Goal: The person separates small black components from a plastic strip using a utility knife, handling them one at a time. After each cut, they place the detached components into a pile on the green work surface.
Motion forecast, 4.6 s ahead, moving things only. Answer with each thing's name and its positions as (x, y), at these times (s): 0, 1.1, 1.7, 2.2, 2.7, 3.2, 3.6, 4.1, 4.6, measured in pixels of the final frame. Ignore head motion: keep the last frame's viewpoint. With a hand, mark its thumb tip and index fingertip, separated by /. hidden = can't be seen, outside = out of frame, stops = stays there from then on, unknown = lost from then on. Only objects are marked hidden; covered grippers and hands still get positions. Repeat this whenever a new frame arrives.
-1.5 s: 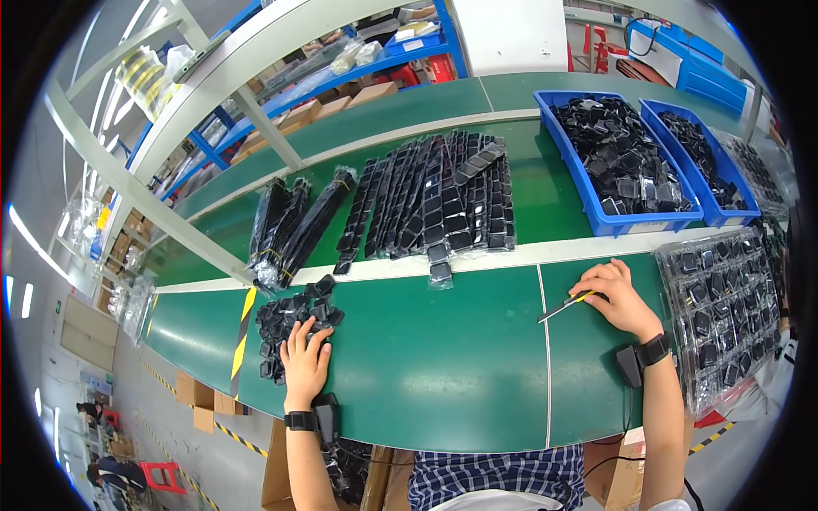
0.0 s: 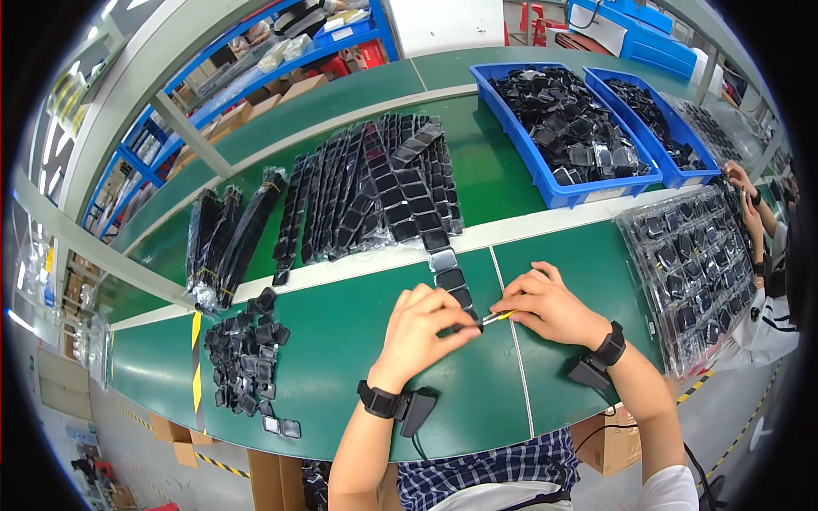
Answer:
yellow utility knife: (500, 316) (510, 303) (492, 313) (489, 318) (486, 334) (496, 331) (492, 310) (493, 317) (505, 312)
plastic strip of black components: (436, 240) (439, 248) (441, 254) (441, 255) (457, 260) (462, 263) (461, 265) (466, 259) (468, 254)
small black square component: hidden hidden hidden hidden hidden (436, 324) (411, 330) hidden hidden
left hand: (473, 337)/(465, 327) (432, 322)/(424, 312) (453, 325)/(448, 311) (452, 321)/(443, 316) (453, 322)/(446, 316) (439, 316)/(433, 310) (426, 340)/(421, 302) (460, 329)/(450, 313) (476, 308)/(466, 302)
right hand: (514, 319)/(497, 309) (528, 302)/(514, 297) (504, 317)/(485, 309) (499, 323)/(484, 314) (500, 342)/(481, 329) (511, 331)/(493, 325) (510, 319)/(493, 303) (508, 324)/(491, 312) (519, 320)/(503, 309)

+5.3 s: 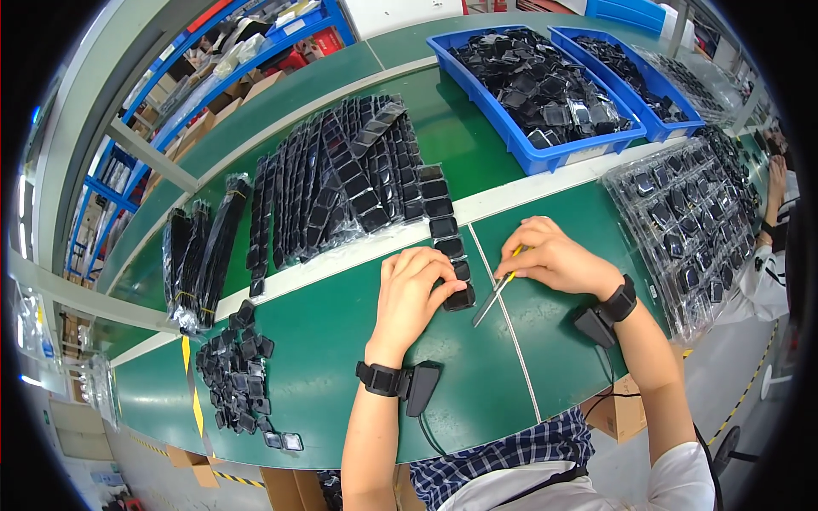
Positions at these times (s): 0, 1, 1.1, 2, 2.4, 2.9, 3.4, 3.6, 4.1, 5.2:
yellow utility knife: (504, 284) (494, 277) (497, 277) (509, 255) (500, 262) (501, 286) (517, 270) (505, 268) (506, 283) (519, 278)
plastic strip of black components: (445, 235) (453, 232) (454, 235) (455, 243) (457, 242) (460, 252) (461, 253) stops
small black square component: hidden hidden hidden hidden hidden (477, 300) (461, 293) (430, 309) hidden hidden
left hand: (459, 288)/(447, 279) (462, 307)/(455, 283) (463, 294)/(458, 278) (417, 293)/(410, 287) (466, 309)/(461, 254) (471, 296)/(460, 285) (448, 290)/(439, 286) (430, 304)/(419, 281) (481, 308)/(468, 277) (466, 290)/(458, 284)
right hand: (516, 280)/(500, 278) (513, 280)/(494, 271) (513, 281)/(496, 273) (528, 261)/(511, 251) (522, 267)/(504, 254) (513, 288)/(496, 284) (534, 268)/(517, 263) (527, 271)/(511, 262) (521, 288)/(503, 278) (536, 278)/(519, 275)

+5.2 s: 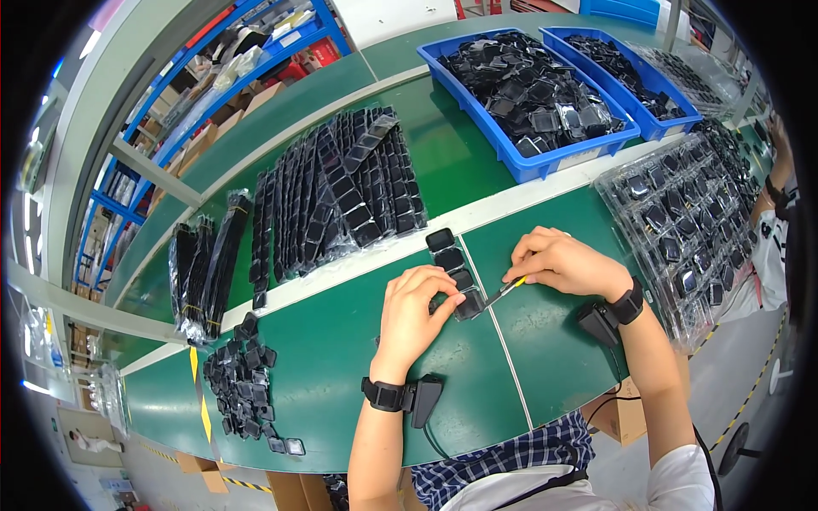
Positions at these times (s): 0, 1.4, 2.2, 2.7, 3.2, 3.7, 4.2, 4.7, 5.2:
yellow utility knife: (510, 286) (499, 281) (512, 273) (489, 273) (495, 285) (492, 286) (497, 268) (492, 279) (495, 286)
plastic strip of black components: (454, 270) (455, 273) (454, 276) (454, 279) (464, 281) (462, 284) (457, 290) (462, 304) (457, 302)
left hand: (458, 299)/(449, 294) (460, 298)/(451, 290) (441, 297)/(434, 294) (457, 319)/(446, 276) (460, 291)/(453, 286) (459, 295)/(450, 288) (420, 316)/(414, 303) (467, 326)/(460, 280) (467, 315)/(457, 290)
right hand: (528, 285)/(509, 284) (512, 284)/(497, 280) (525, 269)/(511, 269) (512, 275)/(493, 264) (509, 286)/(493, 281) (504, 284)/(489, 283) (517, 268)/(499, 259) (509, 281)/(494, 274) (514, 286)/(496, 280)

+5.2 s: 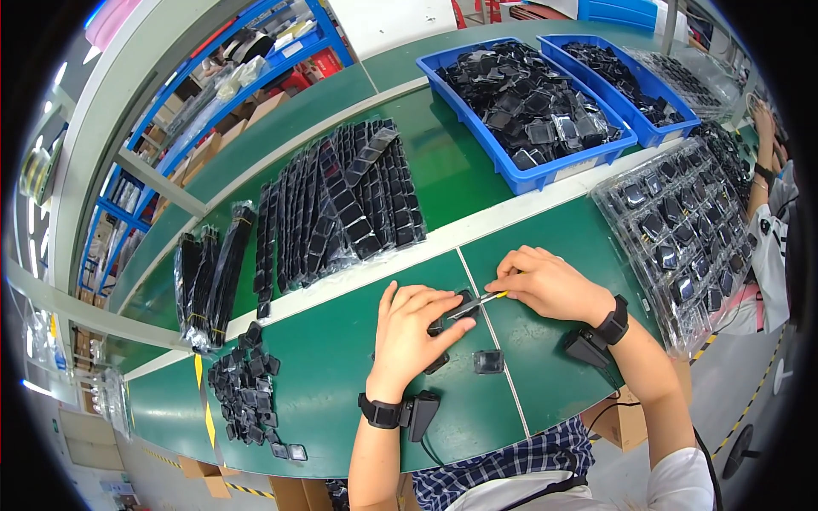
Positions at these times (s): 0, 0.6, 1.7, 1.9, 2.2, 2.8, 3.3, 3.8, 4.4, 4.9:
yellow utility knife: (492, 296) (489, 300) (513, 254) (514, 252) (511, 251) (499, 253) (467, 308) (469, 321) (485, 325) (464, 304)
plastic strip of black components: (344, 199) (344, 199) (344, 199) (344, 199) (344, 199) (339, 199) (381, 261) (388, 268) stops
handful of black square components: (435, 362) (435, 362) (472, 336) (430, 337) (289, 350) (284, 369) stops
small black square component: hidden hidden hidden hidden hidden hidden hidden (437, 341) (435, 341) (404, 351)
left hand: (465, 326)/(455, 301) (461, 311)/(455, 302) (495, 357)/(496, 332) (447, 349)/(450, 342) (316, 347)/(313, 339) (376, 261)/(376, 248) (440, 341)/(436, 329) (434, 337)/(423, 330) (432, 339)/(421, 333) (433, 359)/(420, 311)
right hand: (511, 297)/(493, 291) (500, 299)/(483, 299) (530, 254)/(514, 248) (531, 251)/(514, 246) (530, 253)/(513, 245) (517, 259)/(500, 248) (485, 312)/(464, 299) (482, 323)/(462, 317) (498, 319)/(479, 320) (488, 307)/(469, 297)

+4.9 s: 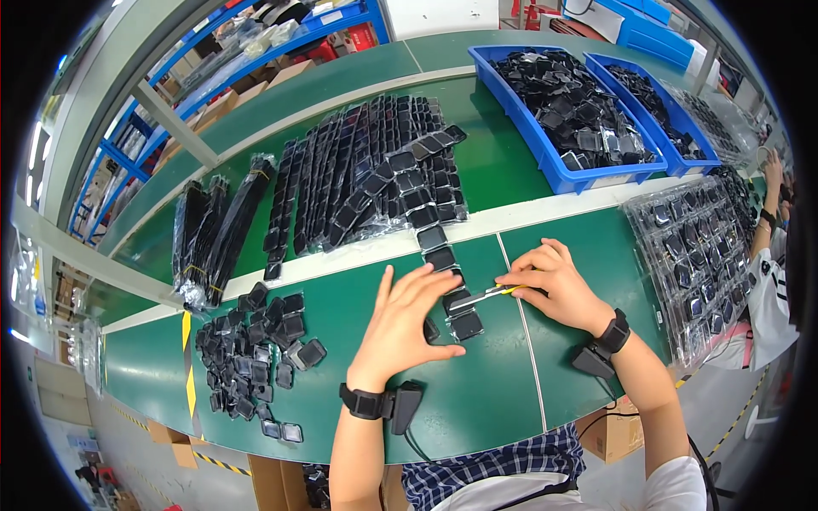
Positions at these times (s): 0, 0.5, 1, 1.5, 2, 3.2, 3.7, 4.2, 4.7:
yellow utility knife: (493, 291) (495, 309) (498, 315) (498, 309) (507, 290) (507, 303) (500, 286) (492, 304) (491, 306)
plastic strip of black components: (432, 239) (441, 246) (439, 244) (436, 240) (437, 241) (439, 248) (439, 246) (436, 248) (444, 253)
small black square component: hidden hidden (470, 320) (467, 321) (422, 334) hidden hidden hidden hidden
small black square component: hidden hidden hidden hidden hidden (461, 315) (426, 329) hidden hidden
left hand: (456, 343)/(452, 291) (471, 347)/(460, 308) (466, 317)/(454, 311) (461, 314)/(450, 310) (417, 330)/(408, 319) (455, 310)/(444, 306) (446, 337)/(440, 292) (456, 310)/(451, 298) (453, 307)/(447, 300)
right hand: (516, 298)/(500, 285) (513, 310)/(497, 301) (517, 318)/(499, 310) (513, 308)/(496, 304) (525, 296)/(512, 284) (521, 299)/(506, 296) (518, 294)/(505, 282) (511, 307)/(495, 299) (510, 303)/(495, 297)

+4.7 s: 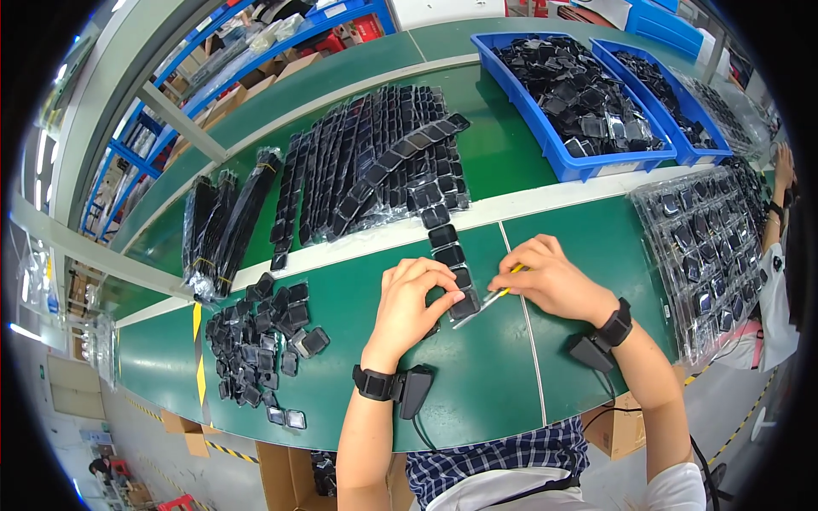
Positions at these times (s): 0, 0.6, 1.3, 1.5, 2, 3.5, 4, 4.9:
yellow utility knife: (493, 296) (499, 279) (492, 292) (514, 297) (507, 273) (508, 300) (506, 278) (499, 295)
plastic strip of black components: (444, 243) (452, 245) (451, 252) (448, 255) (448, 258) (461, 273) (459, 271) (466, 280)
small black square component: hidden hidden (471, 300) (469, 302) (421, 313) hidden hidden hidden
small black square component: hidden hidden hidden hidden hidden (466, 309) (433, 313) hidden
left hand: (456, 297)/(449, 290) (462, 324)/(457, 273) (464, 296)/(456, 287) (460, 298)/(453, 287) (436, 317)/(420, 257) (466, 302)/(457, 294) (452, 319)/(450, 272) (463, 301)/(453, 295)
right hand: (513, 293)/(498, 288) (521, 285)/(502, 273) (507, 295)/(491, 288) (530, 294)/(515, 289) (528, 280)/(511, 265) (526, 295)/(508, 293) (527, 284)/(509, 271) (517, 293)/(498, 288)

